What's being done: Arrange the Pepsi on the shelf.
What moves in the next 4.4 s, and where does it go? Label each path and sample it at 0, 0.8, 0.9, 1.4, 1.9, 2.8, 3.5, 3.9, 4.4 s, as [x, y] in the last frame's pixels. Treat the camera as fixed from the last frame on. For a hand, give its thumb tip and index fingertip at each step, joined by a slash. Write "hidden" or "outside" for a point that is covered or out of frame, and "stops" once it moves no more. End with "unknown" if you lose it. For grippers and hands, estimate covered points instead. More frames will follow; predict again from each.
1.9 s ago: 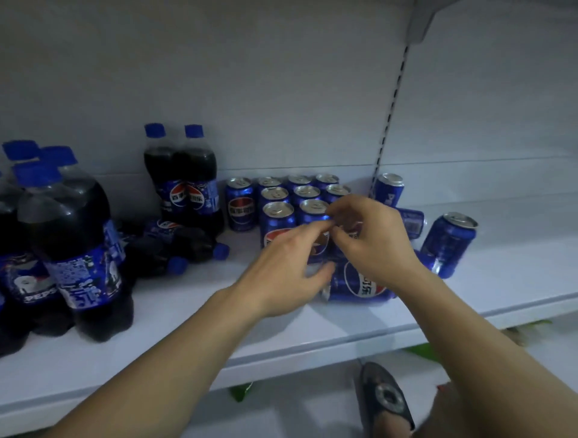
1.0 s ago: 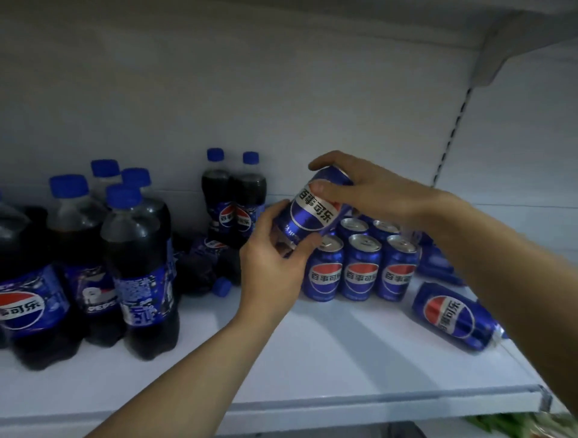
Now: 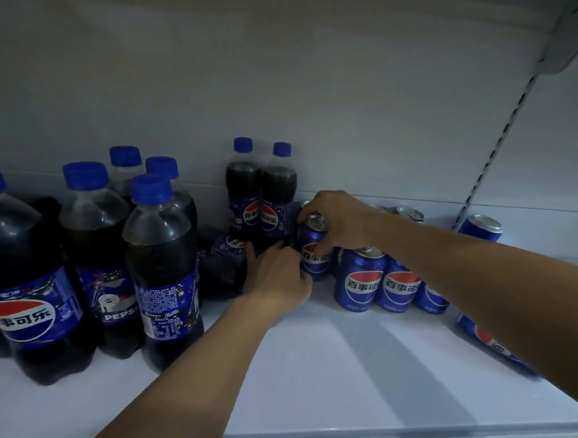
blue Pepsi can: [315, 247] [325, 234] stops
blue Pepsi can: [492, 343] [492, 343] [492, 343] [492, 343] [467, 331] [326, 269] [330, 277] stops
small Pepsi bottle: [235, 247] [262, 263] [262, 263] [262, 263] [262, 263] [240, 252] stops
left hand: [300, 270]/[295, 278] [368, 299]/[352, 269] [367, 298]/[351, 271] [372, 301]/[355, 275] [432, 370]/[418, 337] [314, 303]/[302, 274] [337, 294]/[309, 261] [346, 301]/[309, 235] [488, 305]/[445, 231]
right hand: [314, 254]/[299, 218] [438, 271]/[457, 224] [434, 283]/[450, 234] [451, 294]/[477, 245] [437, 337]/[429, 283] [311, 273]/[316, 220] [399, 226]/[398, 216] [422, 242]/[420, 231] [568, 260]/outside

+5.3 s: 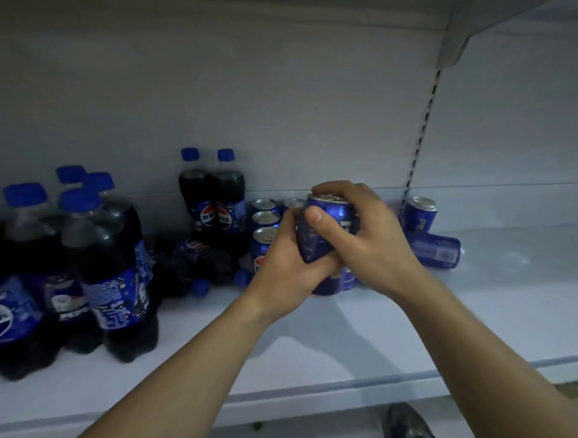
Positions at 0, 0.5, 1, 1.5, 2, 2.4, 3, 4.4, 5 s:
blue Pepsi can: [325, 229] [216, 221] [206, 225] [232, 247] [240, 229] [229, 211] [227, 209] [227, 214] [227, 214]
blue Pepsi can: [434, 250] [434, 250] [434, 250] [434, 250] [434, 250] [434, 250] [434, 250] [434, 250] [413, 245]
small Pepsi bottle: [228, 200] [224, 181] [273, 97] [373, 235] [364, 250] [359, 256] stops
small Pepsi bottle: [206, 259] [206, 259] [206, 259] [206, 259] [206, 259] [206, 259] [192, 251] stops
left hand: [344, 255]/[320, 220] [250, 233]/[228, 205] [235, 223]/[221, 200] [264, 246]/[248, 216] [225, 199]/[265, 214] [200, 188]/[257, 203] [234, 273]/[236, 251] [280, 211]/[289, 201] [307, 224]/[304, 199]
right hand: [311, 210]/[312, 191] [208, 157]/[223, 148] [281, 26]/[293, 22] [365, 174]/[374, 162] [351, 186]/[359, 172] [233, 194]/[208, 168] [212, 207]/[227, 182] [357, 119]/[364, 124] [417, 265]/[417, 229]

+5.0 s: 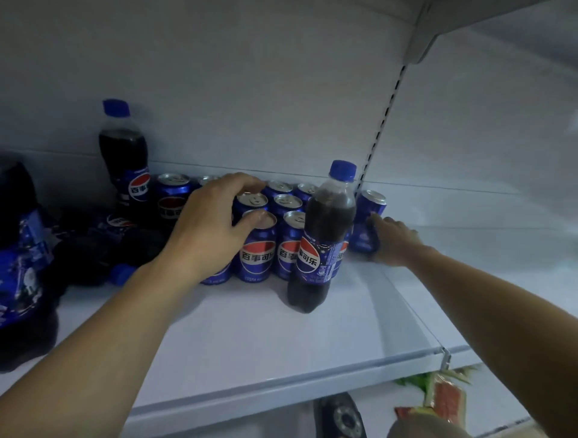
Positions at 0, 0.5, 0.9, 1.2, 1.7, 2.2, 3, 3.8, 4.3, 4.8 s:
blue Pepsi can: [365, 238] [353, 54] [143, 74] [127, 77] [145, 175] [159, 191] [163, 207] stops
blue Pepsi can: [369, 207] [369, 207] [369, 207] [369, 207] [369, 207] [369, 207] [369, 207] [369, 207] [366, 195] [223, 5]
small Pepsi bottle: [129, 236] [129, 236] [129, 236] [129, 236] [121, 230] [113, 229] [106, 226] [108, 232] stops
left hand: [264, 209]/[262, 181] [265, 168]/[266, 147] [144, 109]/[184, 115] [148, 166]/[150, 152] [181, 270]/[180, 256] [174, 272]/[169, 266] [163, 275]/[157, 268] [236, 227]/[217, 198] [235, 239]/[212, 201] [200, 142]/[212, 140]
right hand: [366, 258]/[369, 223] [346, 80]/[363, 43] [182, 110]/[166, 60] [143, 83]/[148, 48] [143, 170]/[157, 135] [159, 190]/[162, 146] [147, 189]/[153, 160] [364, 194]/[371, 177] [357, 196]/[363, 172] [264, 87]/[290, 31]

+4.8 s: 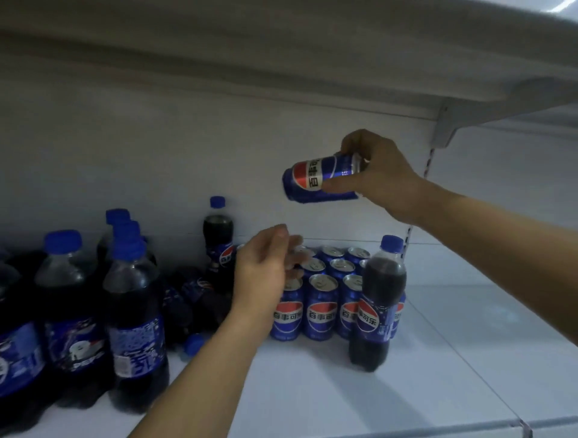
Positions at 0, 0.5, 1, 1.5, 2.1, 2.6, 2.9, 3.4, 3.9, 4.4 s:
blue Pepsi can: [322, 178] [218, 228] [231, 278] [236, 286] [236, 312] [247, 308] [250, 308] [253, 309] [250, 307] [248, 307]
small Pepsi bottle: [201, 294] [201, 294] [196, 291] [193, 289] stops
left hand: [284, 231]/[289, 227] [226, 219]/[233, 203] [243, 325]/[231, 311] [240, 333]/[230, 315] [235, 332]/[230, 298] [260, 315]/[238, 291] [265, 322]/[235, 275] [274, 316]/[243, 273] [269, 319]/[245, 282] [270, 313]/[235, 264]
right hand: [326, 190]/[342, 156] [230, 220]/[213, 181] [237, 274]/[230, 238] [237, 280]/[234, 244] [247, 315]/[230, 277] [267, 322]/[268, 279] [330, 321]/[332, 301] [389, 313]/[405, 282] [370, 322]/[374, 295] [369, 314]/[385, 283]

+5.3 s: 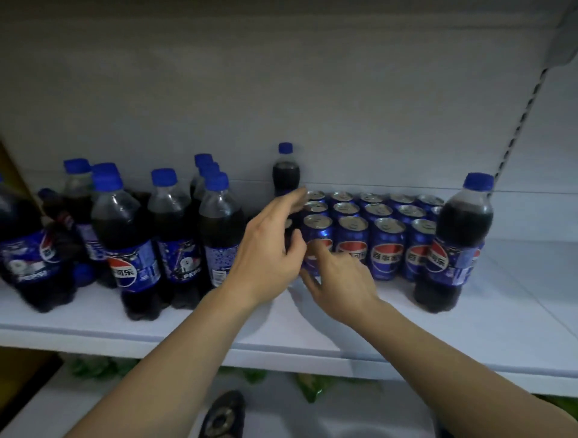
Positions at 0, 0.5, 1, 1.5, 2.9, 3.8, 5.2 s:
small Pepsi bottle: [266, 234] [268, 237] [263, 204] [274, 203] [282, 165] stops
small Pepsi bottle: [250, 244] [250, 244] [253, 252] [254, 259] [283, 236] [270, 220] [283, 212]
left hand: [295, 231]/[303, 187] [278, 289]/[265, 237] [281, 278]/[261, 235] [290, 279]/[278, 238] [287, 244]/[272, 209] [297, 234]/[281, 192] [292, 261]/[269, 226]
right hand: [301, 267]/[309, 249] [289, 265]/[294, 256] [256, 185]/[266, 169] [255, 160]/[274, 153] [297, 242]/[275, 230] [269, 228]/[257, 200] [282, 154]/[271, 150]

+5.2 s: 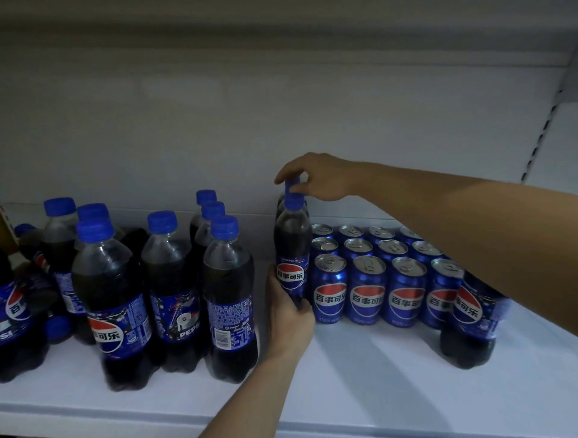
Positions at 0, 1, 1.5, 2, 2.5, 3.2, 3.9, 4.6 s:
small Pepsi bottle: [479, 309] [479, 309] [452, 231] [336, 91] [255, 177] [257, 215] [252, 210] hidden
small Pepsi bottle: [202, 215] [202, 215] [202, 215] [201, 219] [200, 223] [201, 217] [226, 117] [239, 152]
left hand: [303, 306]/[277, 265] [339, 284]/[295, 233] [449, 311]/[408, 242] [281, 162]/[268, 106] [236, 209]/[231, 202] [223, 211]/[221, 205] [188, 105]/[197, 68] [236, 185]/[239, 166]
right hand: [293, 190]/[279, 184] [446, 202]/[457, 204] [459, 139]/[460, 156] [391, 31]/[390, 54] [244, 145]/[259, 142] [249, 195]/[259, 184] [201, 102]/[228, 72] [225, 112]/[243, 112]

